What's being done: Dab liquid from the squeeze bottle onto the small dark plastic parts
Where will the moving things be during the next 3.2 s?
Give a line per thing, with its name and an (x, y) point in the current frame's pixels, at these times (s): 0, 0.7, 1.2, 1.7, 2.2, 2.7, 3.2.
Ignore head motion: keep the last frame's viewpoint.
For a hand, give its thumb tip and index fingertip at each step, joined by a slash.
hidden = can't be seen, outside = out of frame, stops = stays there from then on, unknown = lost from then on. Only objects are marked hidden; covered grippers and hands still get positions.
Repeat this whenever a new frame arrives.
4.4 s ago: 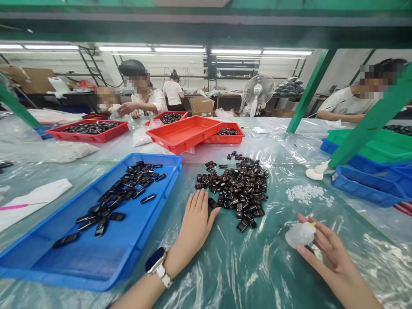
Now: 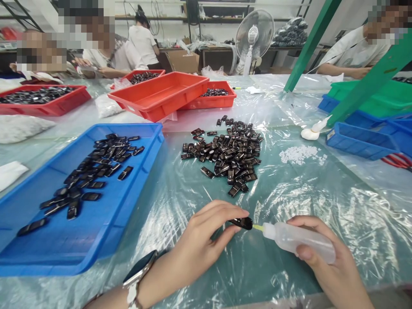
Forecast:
translucent squeeze bottle with yellow nozzle: (298, 240) (299, 239) (297, 238) (297, 209) (298, 190) stops
small dark plastic part: (241, 223) (242, 225) (240, 222) (212, 190) (227, 205) (228, 208) (235, 216)
left hand: (238, 228)/(251, 217) (238, 230)/(253, 220) (238, 229)/(251, 218) (213, 194)/(222, 181) (230, 211)/(237, 197) (231, 213)/(240, 199) (235, 223)/(249, 208)

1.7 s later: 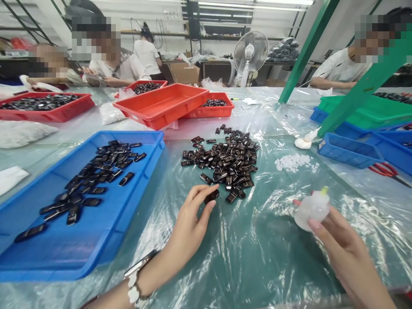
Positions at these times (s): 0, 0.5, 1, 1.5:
translucent squeeze bottle with yellow nozzle: (293, 215) (293, 197) stops
small dark plastic part: (212, 197) (226, 211) (227, 213) (234, 221)
left hand: (213, 200)/(221, 187) (229, 217)/(235, 203) (230, 219)/(238, 205) (234, 229)/(247, 213)

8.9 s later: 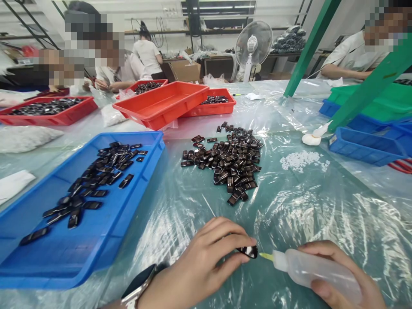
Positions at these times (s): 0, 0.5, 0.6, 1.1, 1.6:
translucent squeeze bottle with yellow nozzle: hidden hidden hidden (317, 221) (294, 212)
small dark plastic part: (247, 251) (247, 251) (247, 251) (221, 209) (221, 211)
left hand: (247, 257)/(260, 246) (247, 258)/(260, 248) (248, 260)/(260, 248) (222, 214)/(228, 205) (222, 217)/(226, 205)

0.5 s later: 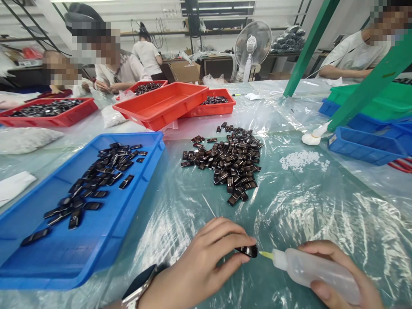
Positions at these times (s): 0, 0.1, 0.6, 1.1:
translucent squeeze bottle with yellow nozzle: hidden hidden (317, 220) (294, 212)
small dark plastic part: (247, 251) (247, 251) (221, 209) (221, 211)
left hand: (248, 258)/(260, 247) (248, 259)/(260, 248) (222, 214)/(228, 205) (222, 216)/(226, 205)

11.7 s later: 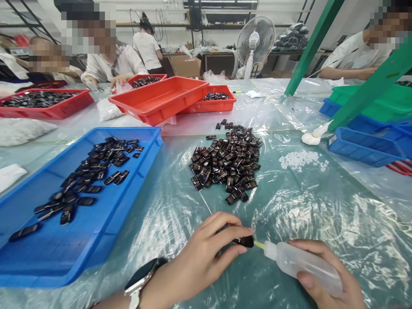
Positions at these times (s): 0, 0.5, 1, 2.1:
translucent squeeze bottle with yellow nozzle: hidden hidden (324, 222) (297, 211)
small dark plastic part: (243, 241) (243, 241) (223, 210) (237, 230)
left hand: (242, 249)/(257, 234) (242, 247)/(256, 233) (225, 214)/(234, 205) (232, 233)/(244, 223)

